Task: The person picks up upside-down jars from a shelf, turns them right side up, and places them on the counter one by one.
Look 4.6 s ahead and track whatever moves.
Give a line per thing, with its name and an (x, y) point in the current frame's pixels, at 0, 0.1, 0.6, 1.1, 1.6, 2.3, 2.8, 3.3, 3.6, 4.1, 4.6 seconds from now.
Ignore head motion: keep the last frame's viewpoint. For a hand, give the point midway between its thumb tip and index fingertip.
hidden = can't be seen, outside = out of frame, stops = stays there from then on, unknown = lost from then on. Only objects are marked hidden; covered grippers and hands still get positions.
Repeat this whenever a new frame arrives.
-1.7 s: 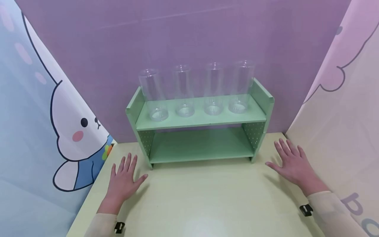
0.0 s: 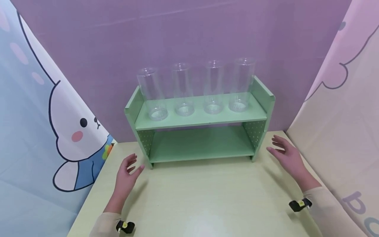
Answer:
left hand: (137, 159) (137, 160) (135, 161) (130, 159) (131, 153) (145, 123) (148, 103) (150, 95) (150, 95) (150, 95) (150, 100)
right hand: (270, 142) (269, 140) (262, 134) stops

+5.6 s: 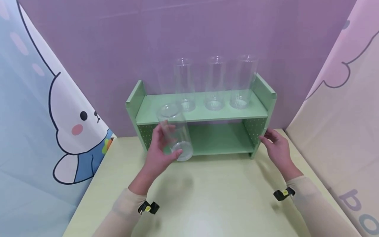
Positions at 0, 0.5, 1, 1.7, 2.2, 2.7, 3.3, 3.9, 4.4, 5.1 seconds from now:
clear plastic jar with lid: (176, 132) (185, 146) (194, 157) (195, 158) (198, 159) (202, 161) (207, 163) (206, 158) (206, 154) (203, 154)
left hand: (174, 136) (183, 151) (190, 161) (192, 162) (194, 163) (198, 166) (200, 167) (193, 163) (190, 161) (184, 154)
right hand: (260, 133) (260, 133) (260, 133) (257, 139) (228, 145) (211, 149) (209, 155) (218, 149) (223, 146) (220, 153)

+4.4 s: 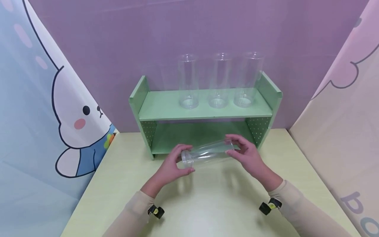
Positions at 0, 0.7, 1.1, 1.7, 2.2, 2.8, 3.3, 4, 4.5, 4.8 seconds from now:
clear plastic jar with lid: (208, 153) (206, 152) (204, 152) (201, 154) (201, 158) (200, 160) (192, 159) (162, 154) stops
left hand: (192, 159) (186, 152) (185, 147) (191, 144) (197, 145) (199, 145) (192, 146) (161, 140) (159, 141) (160, 143)
right hand: (226, 145) (222, 152) (218, 158) (212, 167) (207, 170) (203, 170) (208, 168) (214, 167) stops

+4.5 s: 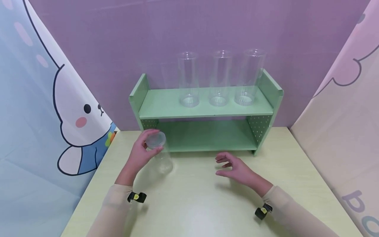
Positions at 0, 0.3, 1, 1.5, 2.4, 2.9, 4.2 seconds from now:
left hand: (160, 139) (160, 142) (161, 144) (159, 143) (155, 137) (155, 135) (155, 125)
right hand: (215, 165) (215, 166) (216, 166) (221, 162) (248, 143) (273, 124) (269, 122)

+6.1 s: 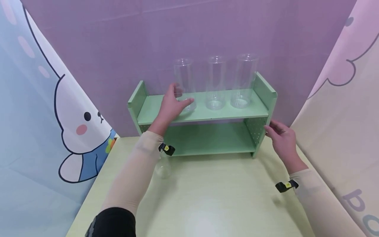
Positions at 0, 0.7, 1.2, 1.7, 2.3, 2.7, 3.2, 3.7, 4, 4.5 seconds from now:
clear plastic jar with lid: (185, 86) (184, 89) (189, 106) (194, 124) (199, 146) (199, 154) (200, 157) (201, 158) (203, 160) (204, 161)
left hand: (185, 91) (185, 95) (191, 113) (195, 132) (199, 153) (199, 161) (200, 164) (202, 165) (203, 165) (204, 167)
right hand: (265, 123) (265, 123) (265, 123) (265, 123) (265, 123) (265, 123) (265, 123) (242, 136) (216, 147) (204, 147)

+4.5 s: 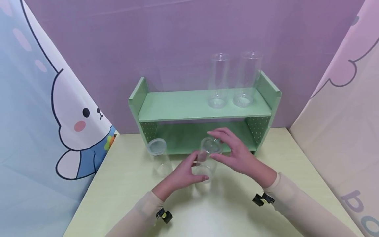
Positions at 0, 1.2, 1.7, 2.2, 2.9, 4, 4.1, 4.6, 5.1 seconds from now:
clear plastic jar with lid: (207, 159) (215, 150) (214, 149) (211, 150) (208, 151) (204, 154) (204, 155) (203, 158) (200, 162)
left hand: (206, 166) (199, 159) (193, 151) (191, 145) (192, 143) (197, 143) (198, 142) (202, 144) (201, 146)
right hand: (207, 145) (232, 138) (234, 143) (229, 153) (223, 159) (214, 167) (213, 168) (207, 172) (208, 170)

